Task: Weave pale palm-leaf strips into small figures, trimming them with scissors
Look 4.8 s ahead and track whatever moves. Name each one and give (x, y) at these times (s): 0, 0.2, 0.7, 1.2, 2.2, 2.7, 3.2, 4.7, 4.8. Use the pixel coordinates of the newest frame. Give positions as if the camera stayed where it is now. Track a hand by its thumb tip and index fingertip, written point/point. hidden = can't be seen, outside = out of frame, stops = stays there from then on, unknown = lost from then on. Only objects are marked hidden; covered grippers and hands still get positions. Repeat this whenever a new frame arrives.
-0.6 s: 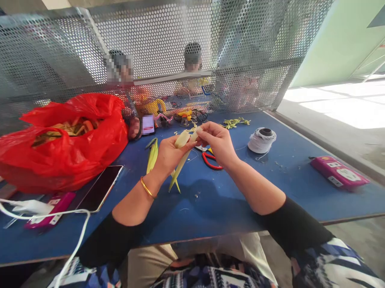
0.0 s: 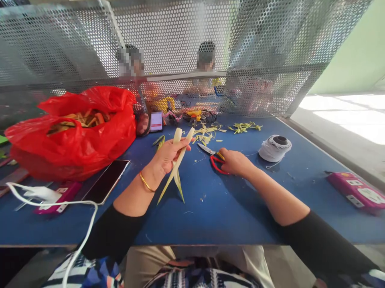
red and yellow handled scissors: (214, 158) (222, 155) (216, 155) (216, 156) (217, 157) (215, 161) (214, 161) hidden hidden
long pale palm-leaf strip: (175, 167) (175, 167) (170, 169) (170, 171) (203, 205) stops
wide pale palm-leaf strip: (176, 163) (176, 164) (175, 164) (176, 166) (175, 167) (174, 170) (175, 170) (199, 174) (200, 174)
left hand: (192, 139)/(194, 141) (191, 138)/(193, 139) (189, 138)/(190, 141) (191, 141)/(190, 146) (192, 137)/(191, 146) (194, 143)/(194, 151) (195, 143)/(193, 152) (206, 154)/(195, 151) (206, 155)/(195, 153)
right hand: (224, 164)/(220, 156) (216, 161)/(212, 150) (209, 163)/(209, 158) (206, 160)/(206, 160) (208, 164)/(208, 159) (203, 164)/(207, 164) (202, 164)/(206, 165) (193, 149)/(200, 149) (194, 150)/(202, 149)

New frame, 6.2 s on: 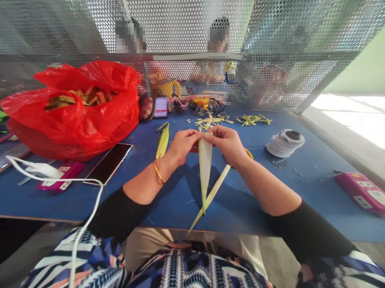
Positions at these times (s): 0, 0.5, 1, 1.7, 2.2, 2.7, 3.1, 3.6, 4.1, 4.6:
wide pale palm-leaf strip: (205, 166) (205, 163) (201, 161) (201, 157) (205, 148) (207, 140) (219, 126) (268, 126) (262, 107) (197, 152)
narrow pale palm-leaf strip: hidden hidden hidden hidden hidden hidden (197, 144) (190, 136) (197, 145) (190, 165)
left hand: (209, 133)/(204, 138) (208, 135)/(202, 138) (204, 131)/(200, 136) (200, 132)/(197, 138) (203, 132)/(200, 139) (204, 131)/(203, 139) (196, 134)/(195, 140) (194, 133)/(192, 139) (192, 131)/(192, 134) (201, 142)/(202, 142)
right hand: (201, 136)/(207, 138) (203, 134)/(210, 138) (201, 136)/(206, 138) (199, 140)/(205, 141) (205, 135)/(211, 140) (203, 138)/(204, 140) (212, 132)/(216, 139) (261, 120)/(260, 121) (257, 115)/(245, 117) (214, 145)/(211, 143)

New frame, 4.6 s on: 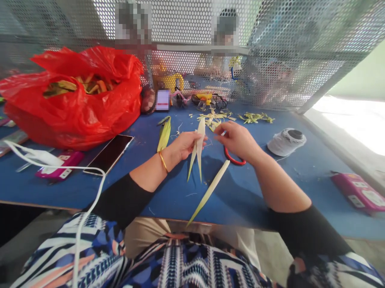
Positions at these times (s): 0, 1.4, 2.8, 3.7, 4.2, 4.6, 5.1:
long pale palm-leaf strip: (210, 190) (214, 141) (204, 144) (206, 150) (205, 149) (208, 133) (211, 136)
wide pale palm-leaf strip: (200, 146) (204, 168) stops
narrow pale palm-leaf strip: (193, 158) (199, 163) stops
left hand: (203, 137)/(205, 136) (214, 138)/(214, 139) (211, 132)/(210, 136) (223, 135)/(213, 138) (221, 129)/(212, 134) (216, 131)/(211, 136) (214, 140)/(213, 141)
right hand: (216, 140)/(213, 138) (212, 143)/(217, 146) (215, 127)/(218, 128) stops

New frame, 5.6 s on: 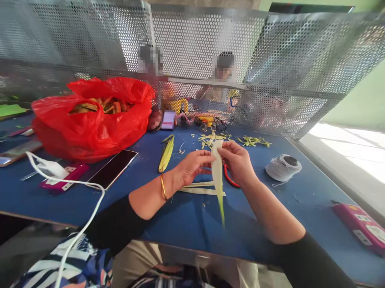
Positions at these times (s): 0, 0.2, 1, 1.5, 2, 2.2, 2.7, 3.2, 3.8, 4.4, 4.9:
long pale palm-leaf strip: (218, 176) (218, 176) (208, 182) (211, 184) (209, 185) (209, 186) (207, 184) (207, 181) (207, 175) (204, 173) (206, 168)
left hand: (217, 159)/(215, 158) (215, 159)/(216, 157) (212, 151)/(211, 153) (212, 154)/(210, 156) (212, 153)/(211, 158) (212, 154)/(211, 158) (210, 151)/(209, 155) (211, 151)/(207, 157) (211, 152)/(207, 157) (208, 149)/(204, 157) (211, 149)/(207, 159)
right hand: (216, 149)/(220, 149) (211, 153)/(215, 153) (209, 156)/(213, 157) (211, 154)/(212, 153) (209, 154)/(214, 156) (208, 154)/(214, 157) (208, 154)/(212, 152) (207, 153)/(215, 157) (211, 152)/(214, 157) (209, 153)/(212, 157) (208, 154)/(212, 160)

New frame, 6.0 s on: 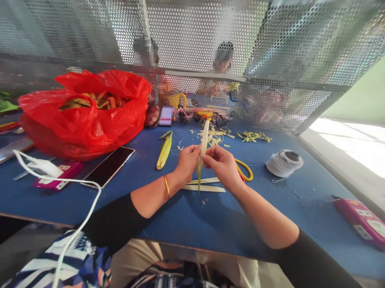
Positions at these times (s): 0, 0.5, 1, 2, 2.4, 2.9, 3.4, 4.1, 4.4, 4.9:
long pale palm-leaf strip: (203, 154) (211, 150) (262, 133) (203, 143) (203, 145) (209, 145) (208, 147) (209, 147) (207, 145) (213, 152)
left hand: (206, 142)/(202, 154) (198, 143)/(194, 150) (194, 140)/(192, 148) (207, 149)/(212, 145) (195, 138)/(195, 134) (191, 131)/(197, 137) (199, 137)/(198, 139) (199, 137)/(196, 138) (194, 141)/(191, 138) (212, 158)/(214, 161)
right hand: (200, 155)/(206, 158) (214, 151)/(219, 156) (252, 137)/(256, 140) (204, 153)/(209, 161) (212, 154)/(215, 162) (221, 152)/(227, 161) (218, 151)/(223, 162) (216, 153)/(223, 161) (221, 149)/(223, 157) (213, 154)/(215, 159)

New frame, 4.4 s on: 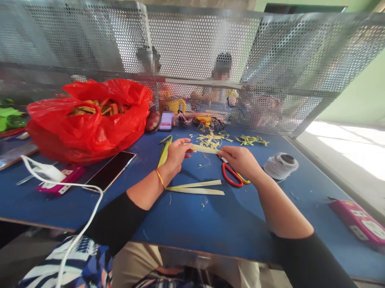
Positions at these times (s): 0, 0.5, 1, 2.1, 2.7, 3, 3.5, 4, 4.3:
long pale palm-leaf strip: (206, 150) (211, 156) (213, 158) (190, 152) (198, 160) (200, 156) (205, 166) (188, 148) (185, 146)
narrow pale palm-leaf strip: (197, 185) (197, 185) (197, 185) (217, 146) (204, 154) (205, 151) (210, 163) (189, 151) (186, 149)
left hand: (193, 145)/(190, 143) (211, 162)/(213, 165) (209, 162)/(204, 172) (192, 143)/(195, 148) (201, 152)/(206, 157) (202, 152)/(206, 158) (211, 156)/(215, 166) (191, 138)/(193, 144) (188, 135)/(189, 143)
right hand: (219, 153)/(221, 161) (211, 158)/(214, 163) (223, 154)/(228, 160) (211, 153)/(216, 159) (199, 164)/(202, 169) (203, 157)/(206, 161) (210, 152)/(215, 159) (189, 179)/(198, 176) (194, 195)/(196, 187)

